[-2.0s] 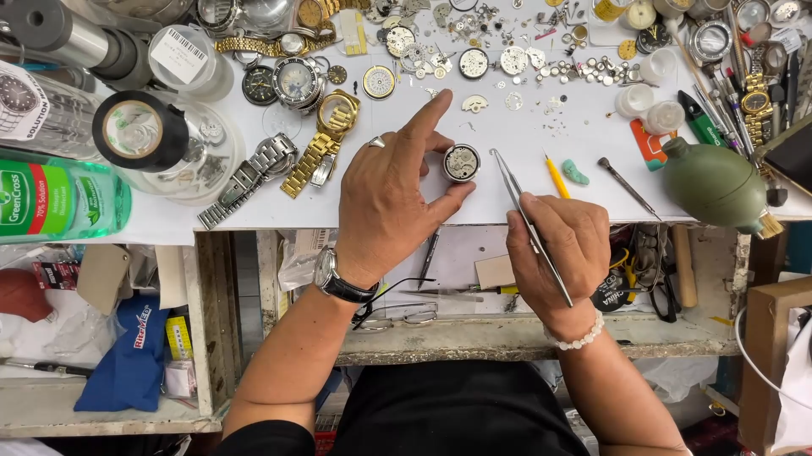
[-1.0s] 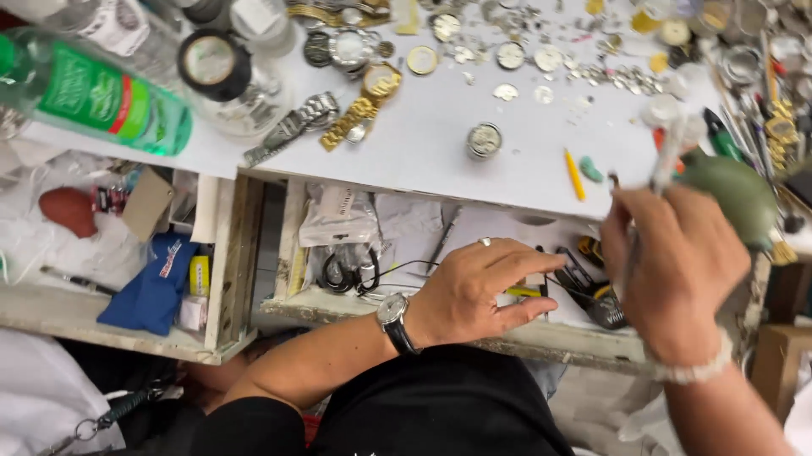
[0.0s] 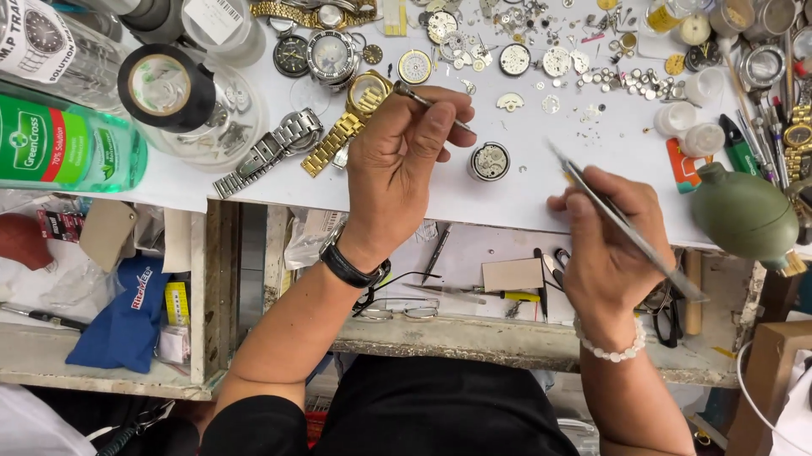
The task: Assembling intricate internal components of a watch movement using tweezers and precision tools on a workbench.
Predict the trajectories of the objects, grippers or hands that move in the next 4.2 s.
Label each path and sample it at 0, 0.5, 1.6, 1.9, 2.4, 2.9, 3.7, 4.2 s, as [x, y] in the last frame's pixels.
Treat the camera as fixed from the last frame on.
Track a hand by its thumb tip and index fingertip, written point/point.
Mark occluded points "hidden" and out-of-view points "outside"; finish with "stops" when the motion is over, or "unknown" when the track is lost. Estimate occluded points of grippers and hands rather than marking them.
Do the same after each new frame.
metal tweezers: [628, 228] [584, 238] [580, 238] [581, 239] [605, 243] [599, 235] [595, 232] [593, 232]
precision screwdriver: [433, 106] [425, 122] [440, 133] [440, 135] [453, 146] [450, 149] [457, 152] [459, 151]
left hand: [442, 115]/[462, 113] [436, 128]/[451, 124] [447, 134]/[457, 139] [449, 138]/[458, 133] [468, 153]/[473, 133] [468, 154]/[475, 136] [476, 162]/[478, 140] [480, 160]/[480, 141]
right hand: [582, 192]/[594, 173] [539, 212]/[558, 184] [530, 207]/[538, 196] [533, 206]/[540, 195] [566, 212]/[572, 199] [557, 205]/[564, 192] [543, 211]/[546, 188] [539, 208]/[546, 188]

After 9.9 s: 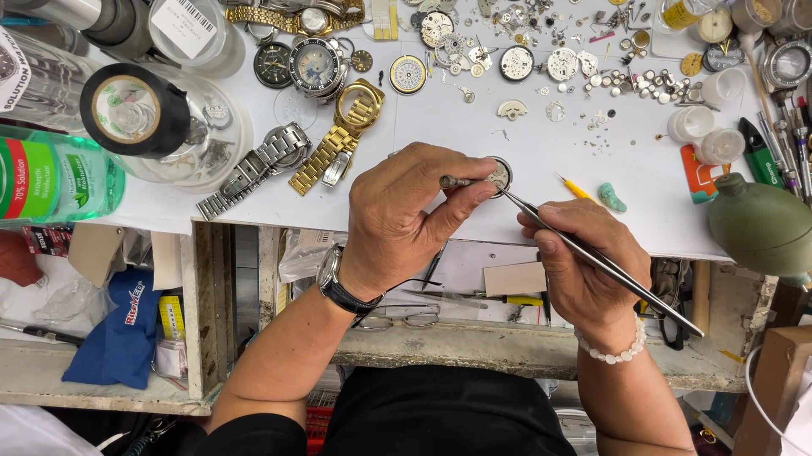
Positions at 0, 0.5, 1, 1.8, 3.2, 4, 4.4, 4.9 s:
precision screwdriver: [467, 182] [468, 182] [468, 182] [469, 183] [468, 182] [468, 183] [467, 182] [444, 176]
left hand: [488, 187]/[487, 169] [490, 187]/[488, 169] [489, 189]/[488, 167] [491, 187]/[489, 169] [491, 186]/[490, 168] [491, 186]/[489, 167] [489, 186]/[488, 167] [471, 183]/[471, 164]

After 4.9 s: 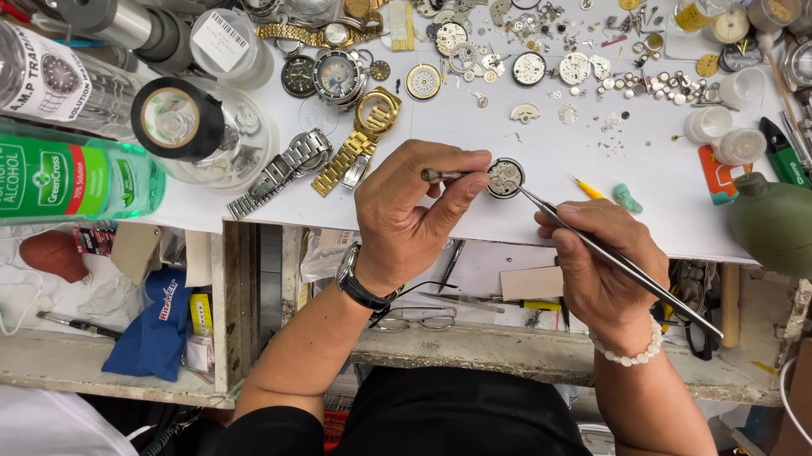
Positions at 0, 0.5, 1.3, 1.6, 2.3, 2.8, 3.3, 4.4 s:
metal tweezers: [620, 261] [618, 258] [600, 251] [610, 254] [614, 266] stops
precision screwdriver: [454, 175] [456, 166] [463, 172] [460, 172] [476, 183] stops
left hand: [480, 180]/[480, 163] [477, 172]/[475, 154] [483, 176]/[483, 162] [480, 180]/[481, 163] [497, 188]/[499, 170] stops
right hand: [563, 231]/[569, 212] [562, 229]/[570, 209] [547, 224]/[555, 205] [555, 224]/[563, 208] [553, 234]/[555, 217] [551, 233]/[552, 216] [552, 233]/[550, 216] [558, 230]/[557, 215]

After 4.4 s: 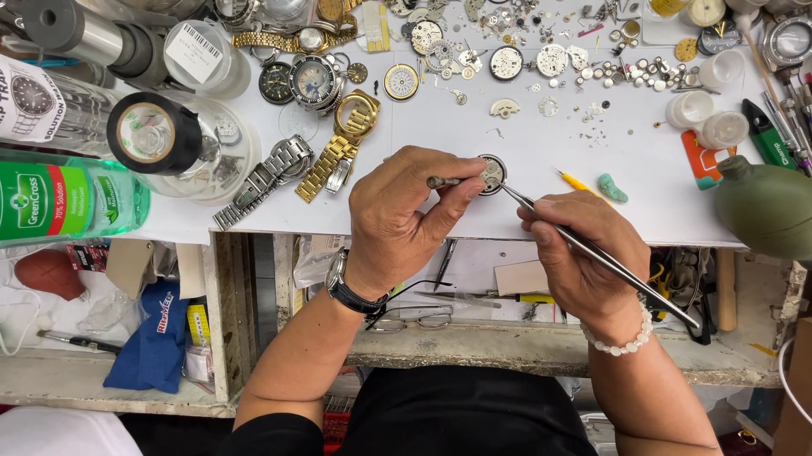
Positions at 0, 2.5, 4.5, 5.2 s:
metal tweezers: [600, 256] [697, 215] [711, 207] [706, 213]
precision screwdriver: [454, 182] [437, 109] hidden [451, 117]
left hand: [475, 183]/[476, 169] [466, 103]/[457, 88] unknown
right hand: [540, 225]/[539, 210] [683, 218]/[652, 178] [690, 214]/[657, 176] [687, 219]/[651, 185]

